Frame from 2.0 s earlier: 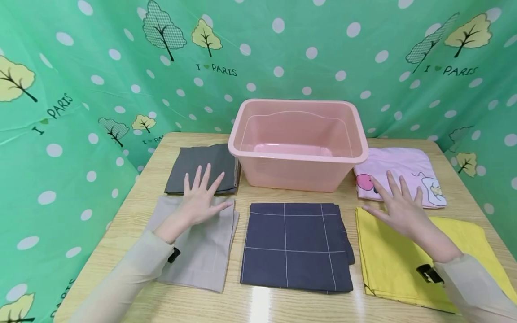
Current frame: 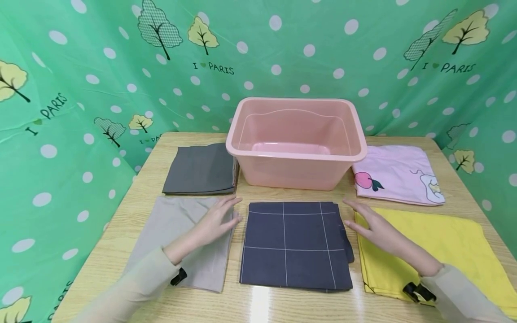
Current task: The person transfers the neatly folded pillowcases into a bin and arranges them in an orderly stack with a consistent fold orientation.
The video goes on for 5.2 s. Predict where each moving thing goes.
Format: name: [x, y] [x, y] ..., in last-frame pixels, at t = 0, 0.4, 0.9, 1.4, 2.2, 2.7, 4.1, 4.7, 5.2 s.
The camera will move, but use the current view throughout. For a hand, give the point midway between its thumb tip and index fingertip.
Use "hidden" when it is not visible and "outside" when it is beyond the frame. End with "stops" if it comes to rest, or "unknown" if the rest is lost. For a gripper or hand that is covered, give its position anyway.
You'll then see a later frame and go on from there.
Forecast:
navy grid-patterned pillowcase: [296, 245] [296, 245] [296, 245] [296, 244] [297, 246] [297, 243] [298, 227] [299, 217] [301, 201]
left hand: [237, 209] [240, 214] [245, 219] [245, 221] [254, 228] [253, 225] [246, 203] [243, 192] [242, 178]
right hand: [344, 212] [341, 216] [339, 218] [338, 221] [331, 225] [332, 220] [342, 201] [349, 192] [353, 175]

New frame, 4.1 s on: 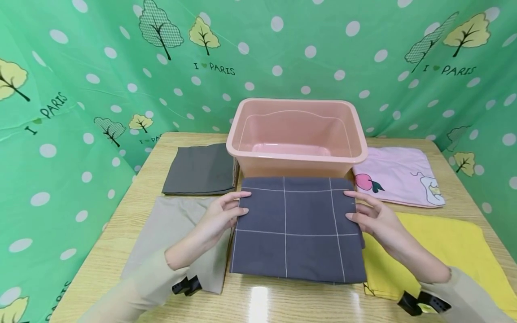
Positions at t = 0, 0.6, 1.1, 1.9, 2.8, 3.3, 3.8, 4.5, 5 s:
navy grid-patterned pillowcase: [298, 228] [300, 218] [302, 203] [301, 178] [302, 156] [303, 145] [302, 134] [299, 127] [299, 125]
left hand: [247, 204] [244, 193] [243, 179] [243, 152] [246, 130] [247, 119] [250, 107] [249, 102] [250, 101]
right hand: [343, 203] [349, 194] [354, 177] [353, 152] [350, 127] [348, 116] [346, 107] [340, 101] [339, 101]

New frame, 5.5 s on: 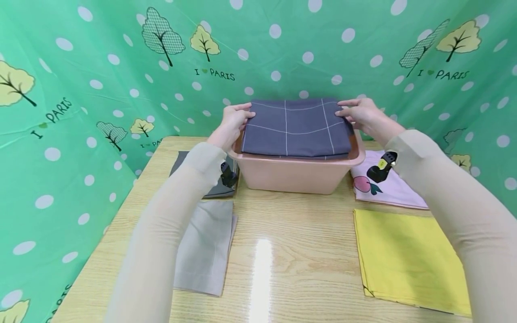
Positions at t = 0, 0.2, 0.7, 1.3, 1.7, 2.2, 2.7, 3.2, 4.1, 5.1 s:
navy grid-patterned pillowcase: [296, 129] [296, 130] [297, 131] [297, 133] [289, 151] stops
left hand: [250, 107] [251, 108] [252, 111] [251, 112] [259, 107] [277, 113] [292, 125] [310, 146] [342, 188] [348, 213]
right hand: [335, 107] [335, 109] [337, 110] [336, 112] [335, 114] [342, 122] [358, 138] [380, 158] [422, 191] [456, 218]

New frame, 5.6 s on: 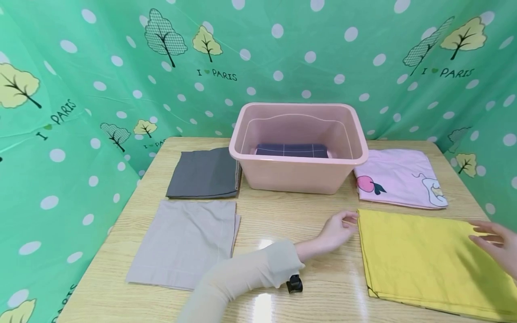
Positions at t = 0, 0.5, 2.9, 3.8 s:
left hand: [358, 224] [360, 232] [370, 243] [364, 237]

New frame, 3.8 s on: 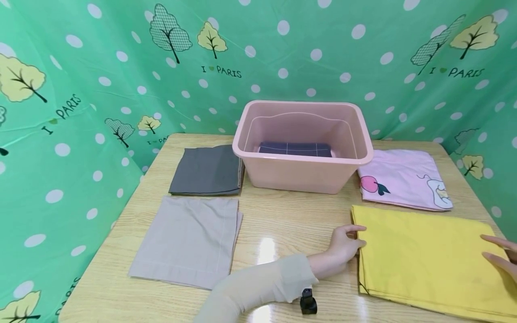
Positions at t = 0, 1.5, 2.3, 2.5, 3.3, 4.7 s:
yellow folded pillowcase: [432, 261] [384, 241] [358, 233] [352, 231] [332, 226] [321, 207]
left hand: [367, 238] [322, 221] [296, 215] [289, 213] [267, 210] [250, 192]
right hand: [488, 241] [437, 224] [411, 217] [405, 214] [385, 209] [383, 193]

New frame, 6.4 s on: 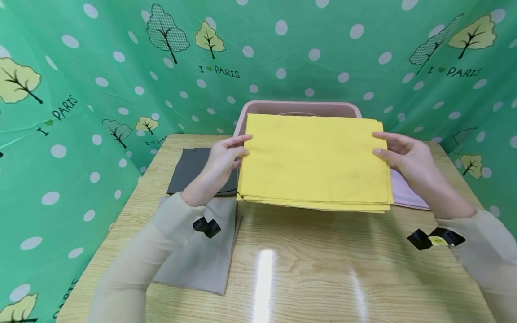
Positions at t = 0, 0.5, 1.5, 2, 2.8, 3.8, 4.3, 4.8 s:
yellow folded pillowcase: [315, 161] [313, 150] [310, 134] [310, 129] [308, 122] [305, 126] [305, 128] [304, 131]
left hand: [247, 142] [248, 132] [249, 116] [249, 112] [249, 105] [248, 108] stops
right hand: [374, 139] [368, 129] [360, 111] [357, 105] [353, 99] [350, 105] [350, 108] [352, 111]

